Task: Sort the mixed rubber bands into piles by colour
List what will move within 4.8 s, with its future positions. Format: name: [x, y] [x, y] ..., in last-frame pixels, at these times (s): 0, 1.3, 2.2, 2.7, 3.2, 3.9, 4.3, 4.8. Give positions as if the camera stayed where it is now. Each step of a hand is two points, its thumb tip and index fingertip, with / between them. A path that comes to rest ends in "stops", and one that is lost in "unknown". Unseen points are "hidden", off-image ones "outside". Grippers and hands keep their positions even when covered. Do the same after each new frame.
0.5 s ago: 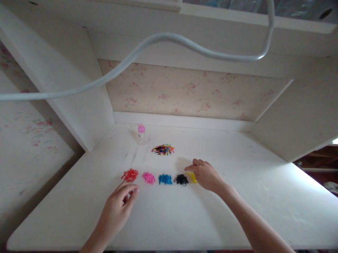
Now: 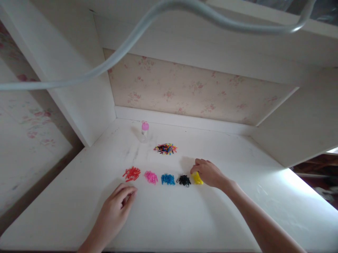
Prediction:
blue rubber band: hidden [174, 148] [164, 180] [163, 180] hidden hidden hidden hidden
left hand: [136, 195]/[138, 192] [135, 195]/[139, 193] [136, 195]/[140, 194] [136, 195]/[140, 193] [139, 190]/[141, 189] [165, 153]/[163, 151] [166, 153]/[164, 150] [166, 154]/[166, 154]
right hand: [201, 170]/[191, 174] [176, 149]/[176, 154] [168, 179]/[167, 183] [167, 181]/[168, 186] [188, 200]/[183, 201] [195, 203]/[189, 203] stops

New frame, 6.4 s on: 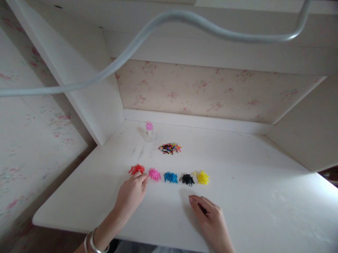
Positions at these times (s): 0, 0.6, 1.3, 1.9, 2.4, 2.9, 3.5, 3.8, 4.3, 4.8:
yellow rubber band: hidden hidden hidden [174, 153] [206, 173] [208, 178] [201, 172] [194, 172] [204, 170] [203, 173]
left hand: [146, 178]/[148, 180] [135, 190]/[138, 190] [135, 190]/[137, 193] [135, 190]/[137, 192] [137, 191]/[139, 191] [138, 191]/[138, 193] stops
right hand: [193, 201]/[187, 201] [187, 173]/[183, 178] [167, 152]/[170, 156] [177, 154]/[178, 160] [210, 174]/[207, 175] [212, 181]/[207, 180] [211, 179]/[202, 174] [202, 173]/[193, 173] [213, 167]/[203, 169] [211, 174]/[201, 175]

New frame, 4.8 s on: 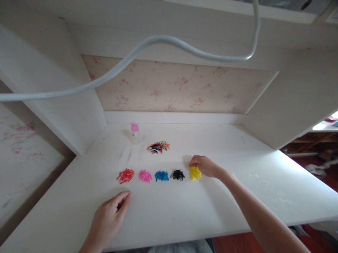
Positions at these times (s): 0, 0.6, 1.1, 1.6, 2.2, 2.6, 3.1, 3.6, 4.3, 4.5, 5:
red rubber band: hidden hidden hidden [151, 149] [124, 170] [120, 175] hidden hidden hidden hidden hidden
black rubber band: hidden hidden hidden hidden hidden hidden hidden [156, 151] [178, 165] [184, 171] [183, 175]
left hand: [130, 198]/[131, 198] [141, 174]/[142, 178] [153, 153]/[151, 152] [152, 151]/[151, 152] [123, 171]/[124, 173] [118, 178]/[120, 177] [110, 195]/[112, 194] [111, 194]/[114, 193] [115, 194]/[115, 196] stops
right hand: [199, 166]/[189, 169] [217, 179]/[211, 178] [223, 191]/[217, 189] [222, 191]/[216, 189] [219, 189]/[216, 185] [211, 186]/[209, 180] [163, 159]/[163, 161] [156, 152]/[158, 155] [182, 166]/[181, 172] [188, 173]/[186, 176] [186, 177]/[188, 182]

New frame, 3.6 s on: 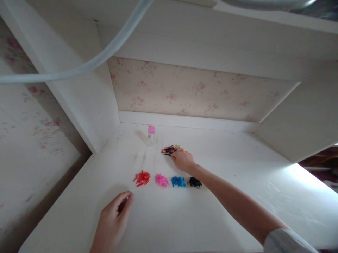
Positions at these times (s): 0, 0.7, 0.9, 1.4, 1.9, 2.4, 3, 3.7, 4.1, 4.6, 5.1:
black rubber band: [172, 155] [198, 172] [204, 178] [202, 182] hidden hidden hidden hidden hidden hidden hidden
black rubber band: hidden hidden hidden hidden hidden hidden [166, 150] [190, 168] [198, 176] stops
left hand: [134, 197]/[134, 196] [137, 198]/[135, 199] [138, 198]/[136, 198] [139, 198]/[136, 199] [148, 194]/[147, 196] [170, 159]/[170, 160] [169, 156]/[166, 153] [189, 166]/[188, 168] [199, 172]/[197, 175] [192, 168]/[190, 173] [161, 203]/[163, 205]
right hand: [173, 156]/[174, 159] [204, 174]/[201, 179] [209, 182]/[205, 184] [206, 185]/[207, 190] [213, 188]/[210, 190] [229, 202]/[223, 202] [228, 202]/[221, 201] [226, 202]/[220, 201] [227, 203]/[219, 202] [227, 203]/[220, 203] [217, 187]/[211, 187]

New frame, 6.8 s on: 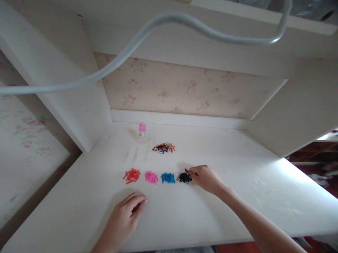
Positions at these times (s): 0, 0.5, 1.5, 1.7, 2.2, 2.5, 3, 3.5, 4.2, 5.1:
black rubber band: hidden hidden hidden [161, 150] [184, 168] [186, 169] hidden hidden hidden hidden
red rubber band: hidden hidden hidden hidden hidden hidden hidden hidden [177, 149] [135, 170]
left hand: [145, 203]/[149, 203] [146, 203]/[150, 202] [161, 152]/[162, 152] [161, 153]/[160, 154] [182, 168]/[181, 169] [185, 169]/[184, 172] [166, 173]/[166, 177] [139, 196]/[140, 198] [138, 199]/[140, 203] [138, 199]/[140, 204]
right hand: [192, 172]/[194, 180] [196, 173]/[198, 181] [207, 199]/[203, 199] [208, 199]/[203, 199] [208, 198]/[203, 199] [208, 199]/[203, 199] [206, 199]/[202, 199] [193, 176]/[190, 179] [174, 149]/[174, 150] [138, 168]/[141, 171]

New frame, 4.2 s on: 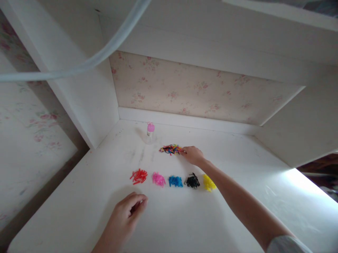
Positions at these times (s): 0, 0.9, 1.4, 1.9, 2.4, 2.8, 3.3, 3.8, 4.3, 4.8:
red rubber band: [184, 152] [144, 171] [136, 171] hidden hidden hidden hidden hidden hidden hidden
left hand: [147, 202]/[149, 206] [147, 202]/[149, 208] [146, 202]/[149, 204] [150, 200]/[151, 201] [161, 154]/[161, 155] [160, 152]/[159, 149] [163, 153]/[160, 149] [160, 153]/[159, 149] [160, 150]/[158, 150] [158, 155]/[158, 155]
right hand: [182, 152]/[181, 152] [147, 170]/[149, 173] [144, 170]/[142, 173] [181, 205]/[177, 214] [188, 215]/[181, 218] stops

